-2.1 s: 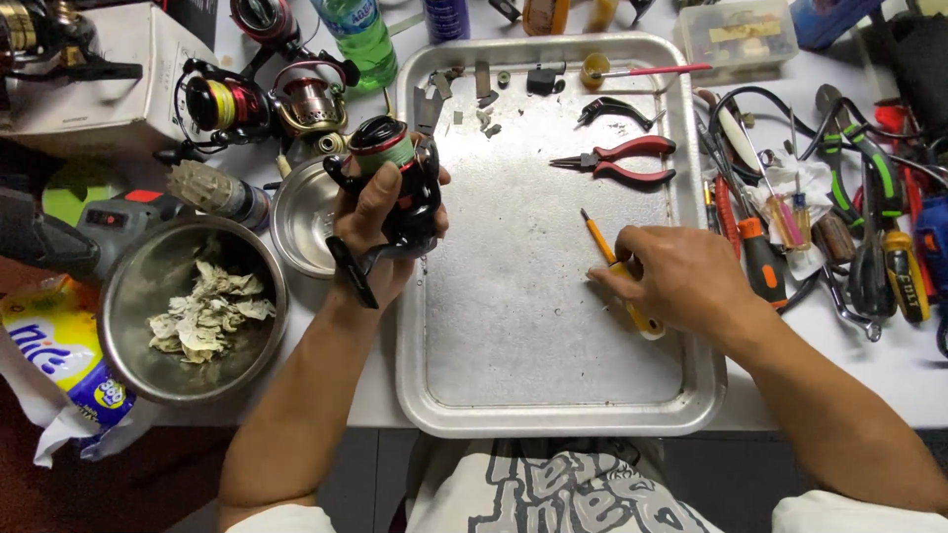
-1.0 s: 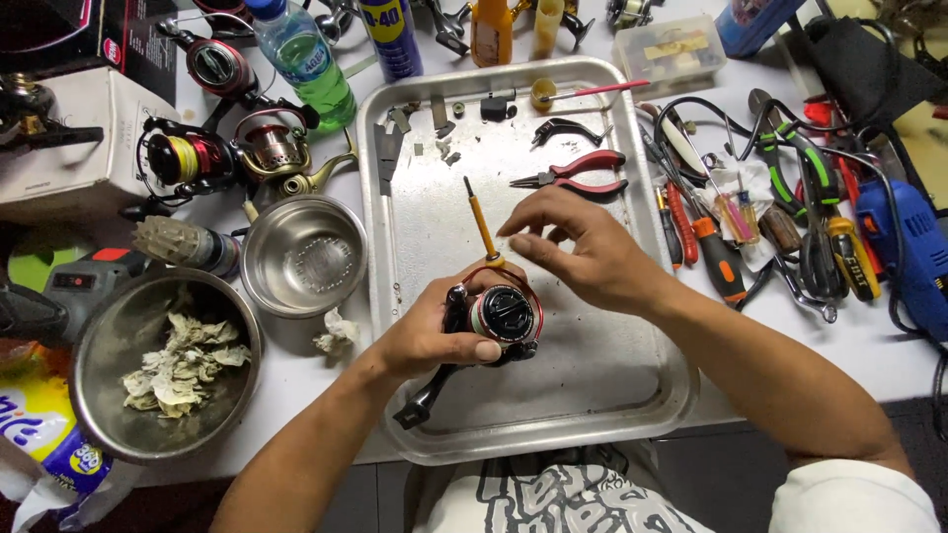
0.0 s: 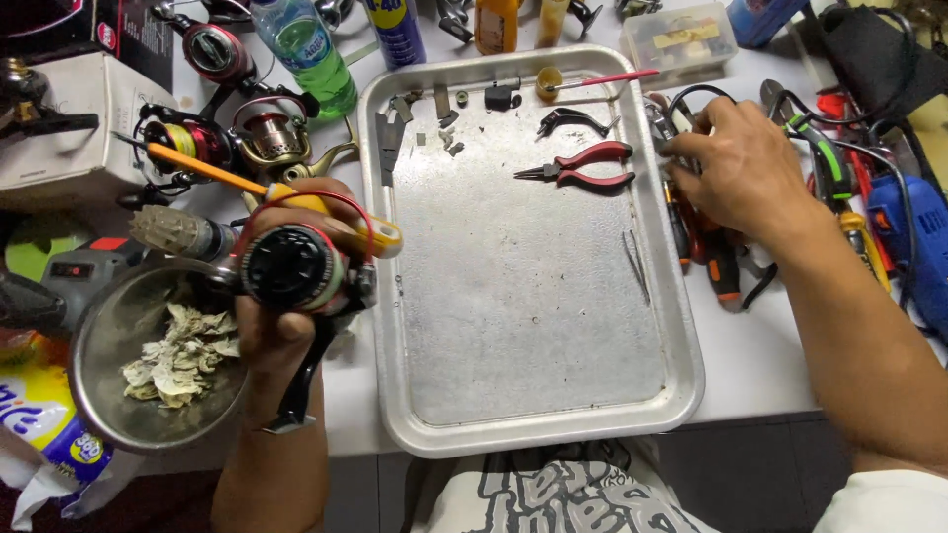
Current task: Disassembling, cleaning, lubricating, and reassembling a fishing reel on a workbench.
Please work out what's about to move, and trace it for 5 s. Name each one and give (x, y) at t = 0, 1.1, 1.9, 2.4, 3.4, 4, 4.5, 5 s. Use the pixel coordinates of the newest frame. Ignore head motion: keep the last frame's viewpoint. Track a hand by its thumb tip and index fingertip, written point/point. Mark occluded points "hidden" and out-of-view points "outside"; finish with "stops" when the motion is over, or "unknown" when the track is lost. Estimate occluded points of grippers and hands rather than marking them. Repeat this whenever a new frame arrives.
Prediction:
black and red spinning reel with green line: (296, 274) (205, 299) (394, 260) (410, 263) (434, 248) (440, 245) (436, 242) (442, 247)
yellow screwdriver with orange shaft: (270, 194) (108, 221) (334, 207) (344, 220) (374, 206) (381, 203) stops
crumpled white tissue: hidden hidden hidden hidden (539, 286) (644, 373) (528, 425) (477, 444)
left hand: (295, 329)/(339, 239) (249, 318)/(260, 211) (427, 298)/(414, 225) (449, 297)/(418, 222) (468, 273)/(441, 217) (469, 261)/(437, 214) (467, 261)/(439, 214) (475, 272)/(449, 223)
right hand: (663, 179)/(664, 147) (363, 361)/(346, 348) (476, 351)/(467, 347) (433, 246)/(436, 237) (563, 276)/(561, 270) (662, 381)/(659, 371) (547, 423)/(531, 404) (487, 433)/(489, 432)

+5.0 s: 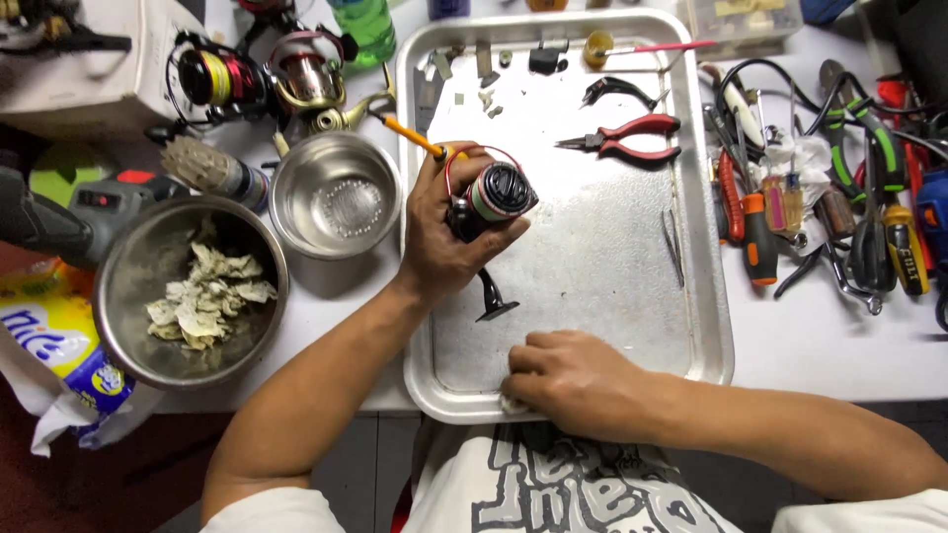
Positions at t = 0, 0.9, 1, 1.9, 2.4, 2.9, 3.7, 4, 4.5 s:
black and red spinning reel with green line: (490, 200) (493, 203) (488, 203) (482, 192) (471, 176) (468, 179) (470, 176) (444, 174) (437, 174)
yellow screwdriver with orange shaft: (437, 151) (441, 152) (436, 153) (428, 147) (418, 139) (418, 142) (419, 139) (387, 135) (378, 133)
crumpled white tissue: (512, 400) (644, 362) (606, 381) (498, 357) (442, 395) (453, 364) (481, 392) (511, 216) (493, 227)
left hand: (523, 228)/(499, 175) (528, 227)/(503, 174) (521, 228)/(500, 174) (510, 217)/(489, 168) (499, 199)/(479, 161) (496, 200)/(476, 162) (495, 194)/(477, 159) (477, 198)/(450, 151) (466, 200)/(443, 150)
right hand: (510, 397)/(512, 396) (640, 365)/(646, 362) (613, 369)/(603, 377) (504, 346)/(506, 348) (440, 395)/(448, 393) (456, 357)/(452, 357) (473, 386)/(484, 382) (515, 227)/(517, 226) (501, 222)/(503, 223)

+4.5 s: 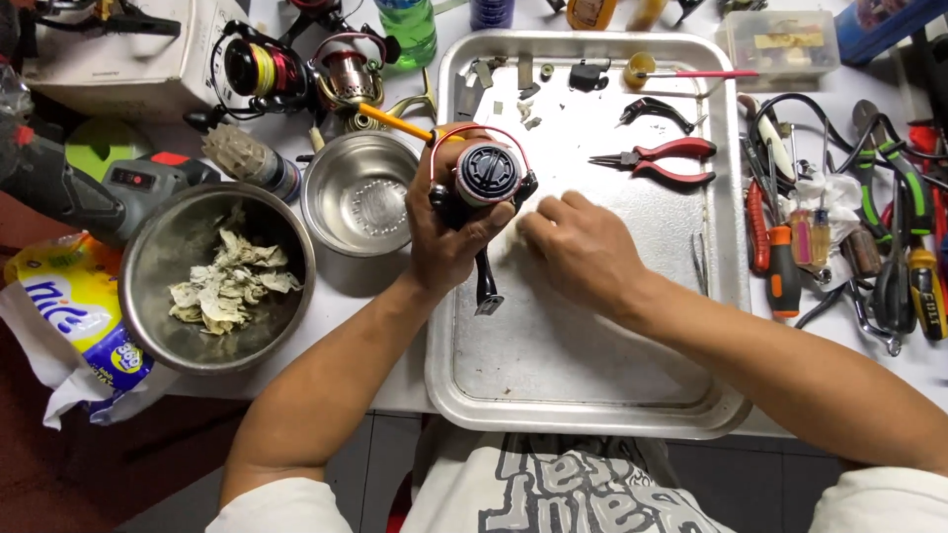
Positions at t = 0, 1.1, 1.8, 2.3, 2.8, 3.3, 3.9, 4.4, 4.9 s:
black and red spinning reel with green line: (483, 181) (490, 171) (454, 166) (477, 172) (484, 176) (494, 177) (480, 166) (504, 184) (501, 178)
yellow screwdriver with orange shaft: (430, 136) (443, 131) (407, 125) (429, 133) (434, 133) (442, 135) (433, 131) (455, 140) (451, 138)
crumpled white tissue: (523, 237) (576, 139) (524, 170) (521, 126) (566, 186) (609, 242) (474, 318) (684, 409) (565, 415)
left hand: (511, 210)/(490, 158) (509, 190)/(499, 153) (486, 189)/(452, 155) (505, 194)/(485, 153) (508, 197)/(488, 152) (517, 200)/(499, 154) (503, 184)/(488, 153) (528, 209)/(509, 167) (527, 199)/(505, 157)
right hand: (532, 233)/(533, 234) (595, 115)/(589, 115) (534, 188)/(529, 166) (525, 125)/(520, 110) (504, 226)/(492, 211) (622, 239)/(615, 227) (496, 313)/(491, 315) (692, 404)/(697, 401) (558, 416)/(570, 416)

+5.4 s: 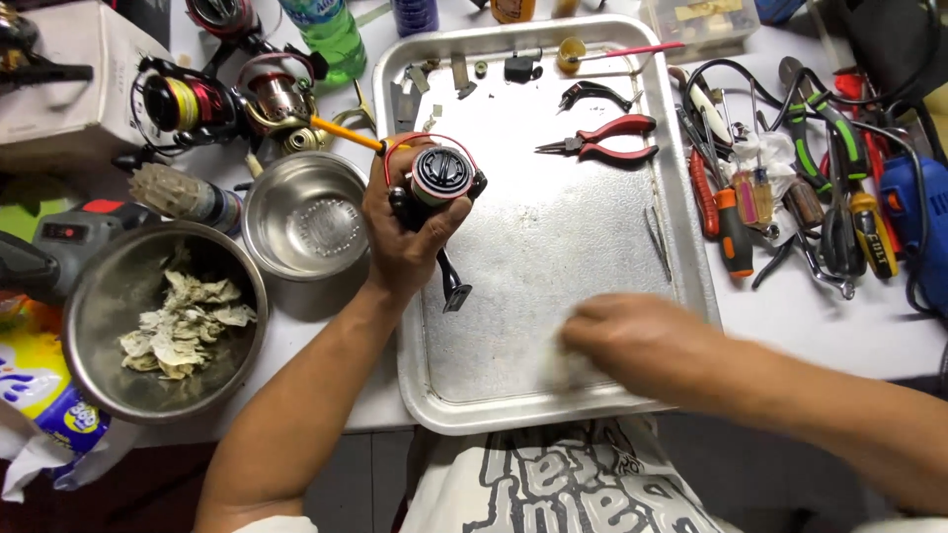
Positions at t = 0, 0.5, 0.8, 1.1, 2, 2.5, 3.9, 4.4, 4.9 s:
black and red spinning reel with green line: (437, 182) (440, 181) (433, 181) (435, 176) (434, 177) (460, 194) (506, 241) (506, 232) (516, 242)
yellow screwdriver with orange shaft: (381, 147) (388, 150) (373, 151) (382, 144) (380, 141) (418, 146) (468, 195) (469, 186) (489, 214)
crumpled white tissue: (561, 367) (460, 374) (543, 294) (450, 343) (440, 363) stops
red-handled round-nose pliers: (601, 144) (601, 144) (601, 144) (601, 144) (600, 147) (809, 123) (818, 157) stops
left hand: (464, 204)/(439, 163) (470, 201)/(444, 160) (465, 198)/(440, 160) (462, 197)/(438, 160) (461, 196)/(439, 162) (483, 216)/(468, 170) (534, 263)/(525, 208) (536, 250)/(521, 198) (533, 240)/(525, 208)
right hand: (583, 351)/(574, 349) (468, 358)/(462, 363) (564, 287)/(561, 279) (459, 343)/(454, 326) (621, 174)/(602, 129) (778, 148)/(816, 91) (547, 232)/(558, 239) (555, 218)/(549, 199) (571, 225)/(548, 232)

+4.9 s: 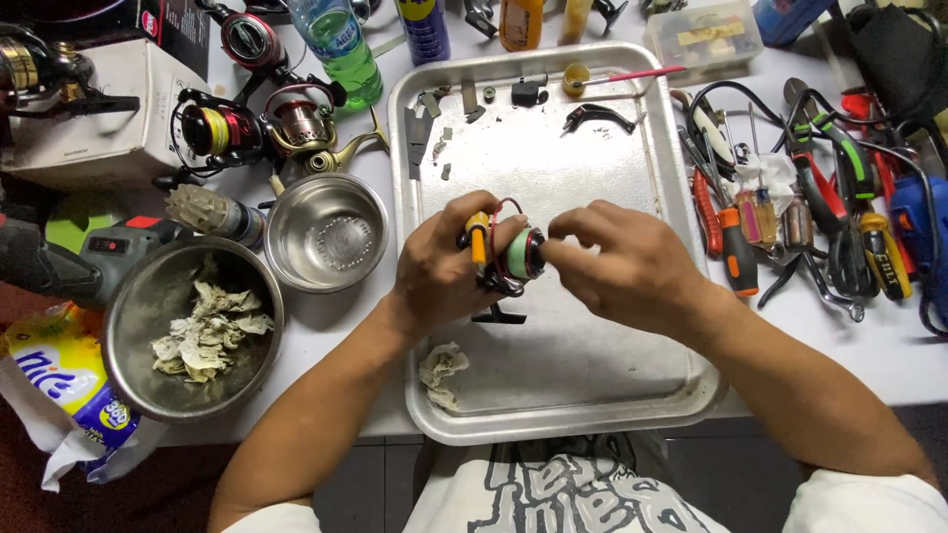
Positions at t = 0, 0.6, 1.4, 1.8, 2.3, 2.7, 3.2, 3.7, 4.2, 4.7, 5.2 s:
black and red spinning reel with green line: (512, 258) (536, 256) (508, 241) (525, 258) (526, 269) (534, 277) (504, 238) (527, 262) (528, 258) (523, 255) (480, 214)
yellow screwdriver with orange shaft: (478, 232) (515, 189) (607, 209) (600, 199) (600, 199) (600, 199) (600, 199) (600, 199) (600, 199) (600, 199) (544, 249)
left hand: (529, 255)/(520, 225) (557, 290)/(558, 230) (536, 267)/(525, 215) (535, 270)/(537, 226) (547, 286)/(546, 237) (542, 289)/(546, 247) (527, 261)/(520, 208) (542, 281)/(536, 236) (544, 278)/(532, 231) (540, 278)/(530, 231) (509, 235)/(497, 200)
right hand: (562, 242)/(541, 249) (571, 211)/(544, 193) (608, 259)/(648, 244) (585, 237)/(585, 268) (579, 253)/(555, 264) (566, 272)/(571, 269) (580, 253)/(537, 219) (570, 234)/(570, 260) (583, 244)/(563, 259) (575, 235)/(556, 234) (555, 241)/(539, 236)

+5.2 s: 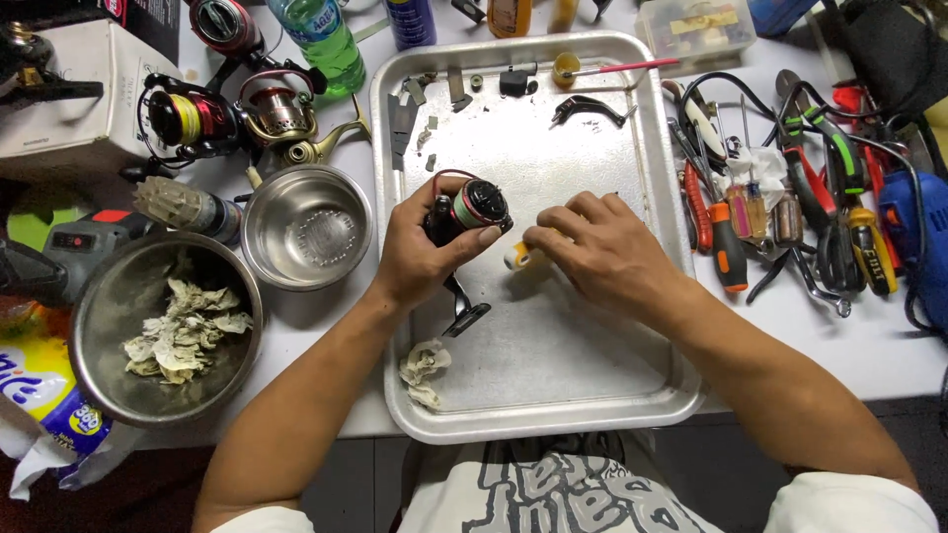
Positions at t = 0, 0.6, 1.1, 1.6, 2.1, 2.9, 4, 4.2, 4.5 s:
black and red spinning reel with green line: (468, 212) (487, 229) (521, 266) (517, 262) (517, 267) (518, 264) stops
yellow screwdriver with orange shaft: (533, 249) (659, 230) (653, 214) stops
left hand: (498, 234)/(485, 197) (515, 258)/(504, 210) (539, 289)/(533, 239) (531, 282)/(526, 233) (531, 287)/(527, 240) (530, 280)/(526, 233) (534, 283)/(526, 235) (531, 281)/(521, 228) (528, 270)/(522, 226)
right hand: (545, 239)/(528, 234) (640, 212)/(660, 180) (560, 254)/(565, 260) (563, 257)/(555, 243) (559, 250)/(545, 269) (549, 266)/(547, 238) (553, 273)/(531, 220) (568, 250)/(538, 220) (547, 264)/(546, 229)

